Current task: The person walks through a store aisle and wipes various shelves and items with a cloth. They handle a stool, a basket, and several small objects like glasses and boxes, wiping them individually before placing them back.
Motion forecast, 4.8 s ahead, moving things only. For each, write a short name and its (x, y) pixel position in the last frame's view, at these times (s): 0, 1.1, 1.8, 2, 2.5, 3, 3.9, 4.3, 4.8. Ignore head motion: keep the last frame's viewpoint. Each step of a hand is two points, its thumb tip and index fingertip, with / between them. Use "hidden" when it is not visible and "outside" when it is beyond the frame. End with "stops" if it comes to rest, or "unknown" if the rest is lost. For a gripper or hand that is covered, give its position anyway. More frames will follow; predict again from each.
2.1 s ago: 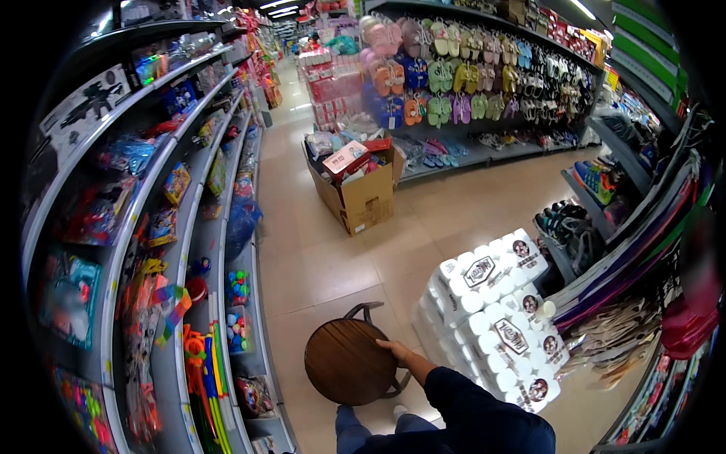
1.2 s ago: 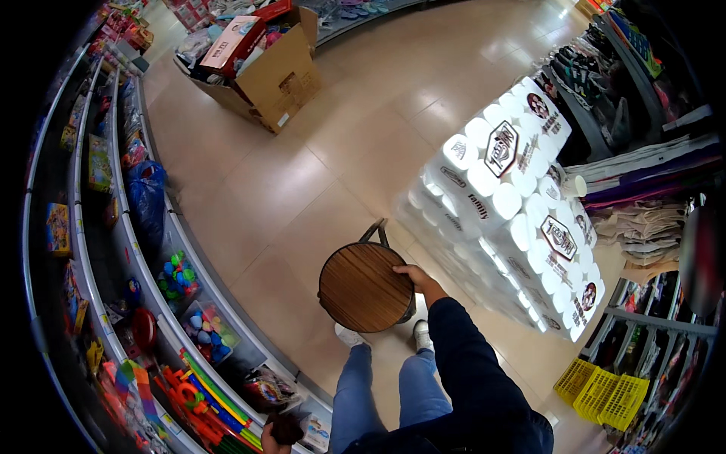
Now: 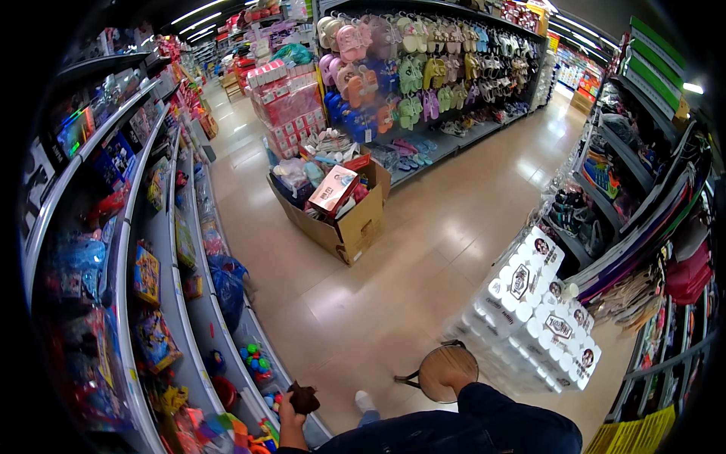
dark brown cloth: (303, 398) (350, 231) (390, 162) (411, 141) (429, 129) (456, 112) (506, 113) (527, 129) (510, 149)
left hand: (291, 392)/(300, 385) (342, 221)/(347, 220) (385, 154)/(389, 156) (405, 133)/(409, 136) (424, 123)/(427, 126) (454, 107)/(457, 109) (507, 111)/(510, 112) (533, 129)/(532, 130) (515, 157)/(512, 160)
right hand: (438, 377)/(438, 376) (459, 245)/(462, 246) (484, 233)/(485, 235) (477, 233)/(480, 236) (494, 181)/(496, 185) (507, 157)/(506, 159) (526, 167)/(528, 170) (500, 157)/(499, 158) (508, 138)/(515, 149)

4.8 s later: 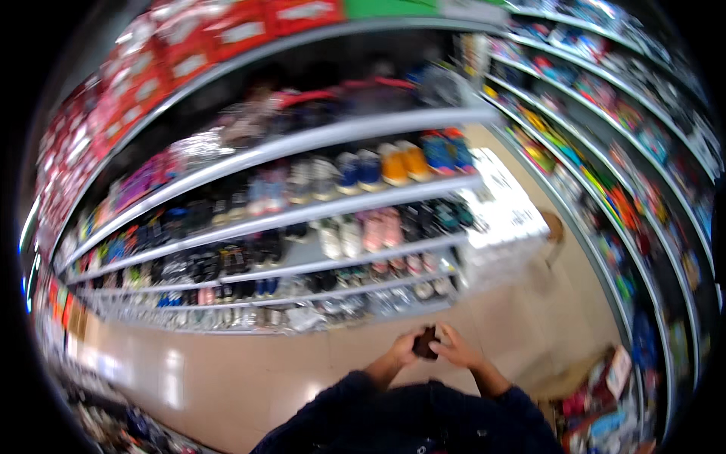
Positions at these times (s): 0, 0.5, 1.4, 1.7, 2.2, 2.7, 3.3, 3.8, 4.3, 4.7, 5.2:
dark brown cloth: (425, 343) (552, 310) (632, 249) (616, 200) (599, 183) (605, 176) (604, 168) (592, 147) (571, 140) (561, 136) (544, 116)
left hand: (421, 330)/(431, 330) (499, 237)/(493, 220) (559, 151)/(556, 137) (617, 194)/(615, 195) (598, 176)/(598, 181) (604, 171)/(603, 174) (603, 163)/(602, 166) (591, 143)/(591, 144) (570, 136)/(569, 136) (560, 133)/(558, 134) (543, 113)/(541, 114)
right hand: (432, 347)/(439, 323) (553, 304)/(552, 294) (636, 241)/(633, 241) (615, 198)/(615, 190) (632, 215)/(633, 218) (643, 197)/(641, 199) (638, 191)/(642, 186) (646, 142)/(647, 139) (620, 127)/(620, 122) (623, 128)/(622, 122) (589, 101)/(590, 94)

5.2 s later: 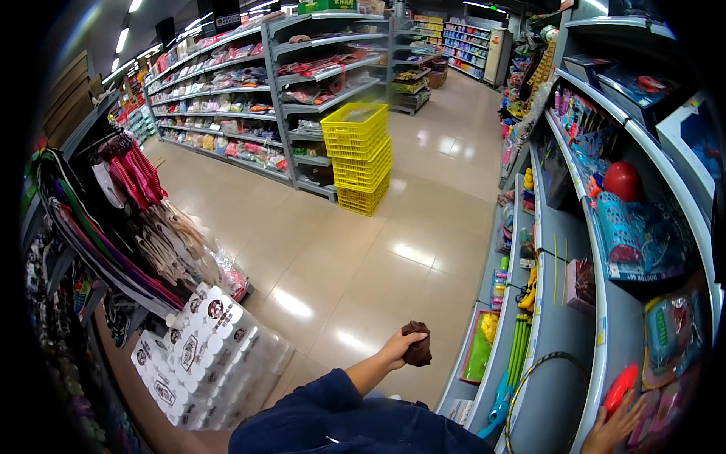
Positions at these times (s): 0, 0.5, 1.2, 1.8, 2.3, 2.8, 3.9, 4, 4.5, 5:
dark brown cloth: (416, 344) (408, 280) (315, 205) (273, 190) (251, 143) (246, 136) (271, 111) (279, 116) (312, 119) (346, 127)
tan cloth: (297, 39) (297, 39) (297, 39) (297, 39) (294, 39) (278, 44) (305, 101) (316, 106) (339, 129) (377, 127)
left hand: (423, 334)/(424, 331) (414, 273)/(415, 274) (313, 196)/(313, 198) (267, 182)/(265, 183) (248, 138)/(246, 139) (244, 132)/(244, 133) (273, 110)/(275, 110) (282, 115)/(284, 115) (316, 117)/(318, 119) (347, 128)/(349, 125)
right hand: (605, 406)/(634, 390) (600, 363)/(631, 350) (427, 164)/(429, 160) (321, 87)/(320, 76) (297, 42)/(300, 36) (286, 46)/(286, 44) (313, 101)/(319, 104) (323, 105)/(328, 110) (354, 128)/(352, 129) (390, 121)/(390, 127)

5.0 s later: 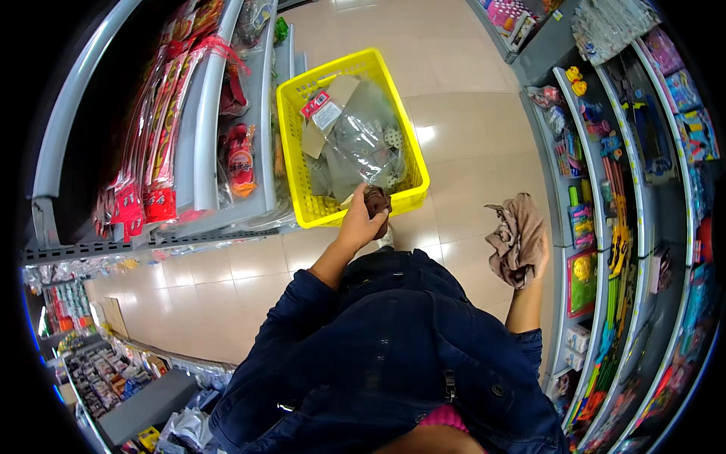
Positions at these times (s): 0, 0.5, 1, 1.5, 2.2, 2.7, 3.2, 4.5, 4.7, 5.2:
dark brown cloth: (375, 204) (395, 185) (398, 189) (388, 208) (394, 190) stops
tan cloth: (516, 239) (553, 182) (535, 123) (497, 74) outside outside outside outside outside outside
left hand: (383, 209)/(368, 185) (406, 190)/(383, 173) (420, 187)/(390, 182) (409, 162)/(379, 163) outside/(409, 2) outside outside outside outside outside
right hand: (547, 223)/(522, 203) (570, 163)/(546, 151) (536, 99)/(513, 103) (493, 58)/(472, 64) outside outside outside outside outside outside

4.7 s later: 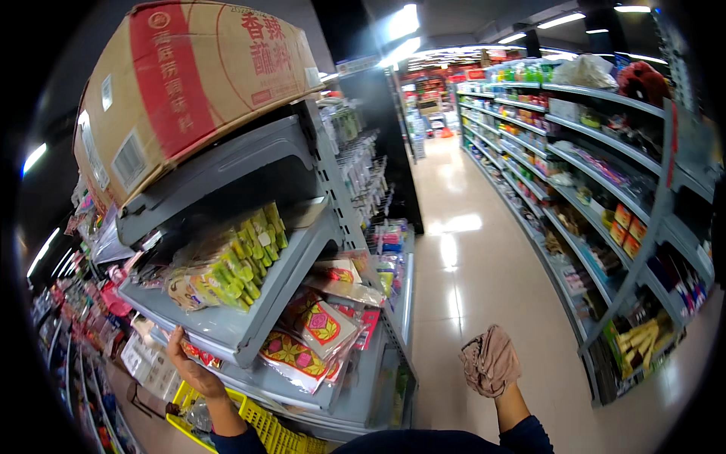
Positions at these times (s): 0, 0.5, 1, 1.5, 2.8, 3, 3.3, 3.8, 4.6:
dark brown cloth: (172, 409) (172, 409) (172, 409) (172, 409) (176, 406) (165, 396) (185, 417) (383, 443) (394, 118)
tan cloth: (490, 361) (466, 278) (418, 361) outside outside outside outside outside (277, 433)
left hand: (186, 364)/(177, 332) (268, 420)/(238, 407) (402, 362)/(395, 356) outside unknown
right hand: (498, 342)/(482, 342) (463, 261)/(446, 266) (438, 345)/(407, 339) (409, 435)/(386, 444) (180, 406)/(176, 402) (170, 389)/(170, 387) (203, 414)/(200, 412) (399, 438)/(381, 423) (380, 115)/(374, 112)

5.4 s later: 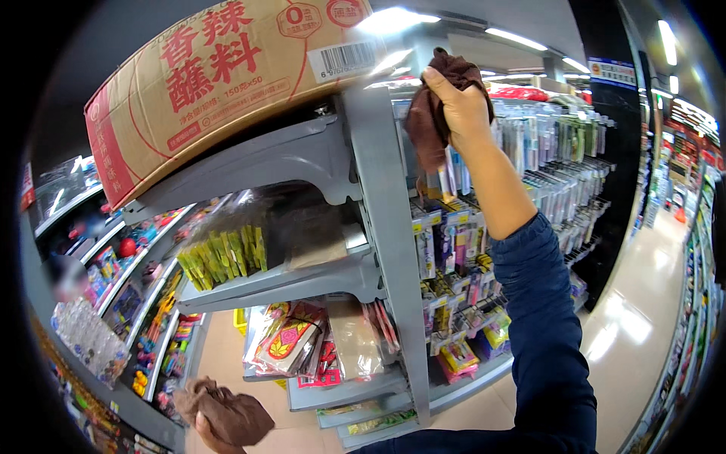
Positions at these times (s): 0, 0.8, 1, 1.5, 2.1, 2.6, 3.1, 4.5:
dark brown cloth: (442, 108) (340, 150) (310, 151) (466, 233) (515, 289) (556, 330) (639, 396) hidden
tan cloth: (225, 413) (401, 232) (410, 239) (427, 258) (462, 318) hidden hidden hidden
left hand: (200, 418)/(198, 382) (420, 232)/(352, 179) (429, 224)/(351, 188) (444, 254)/(377, 225) (469, 299)/(442, 296) (513, 293)/(502, 285) (608, 317)/(604, 310) unknown
right hand: (428, 71)/(424, 81) (388, 98)/(372, 95) (388, 129)/(382, 102) (453, 254)/(448, 250) (481, 324)/(482, 322) (523, 347)/(526, 327) (607, 403)/(606, 407) unknown

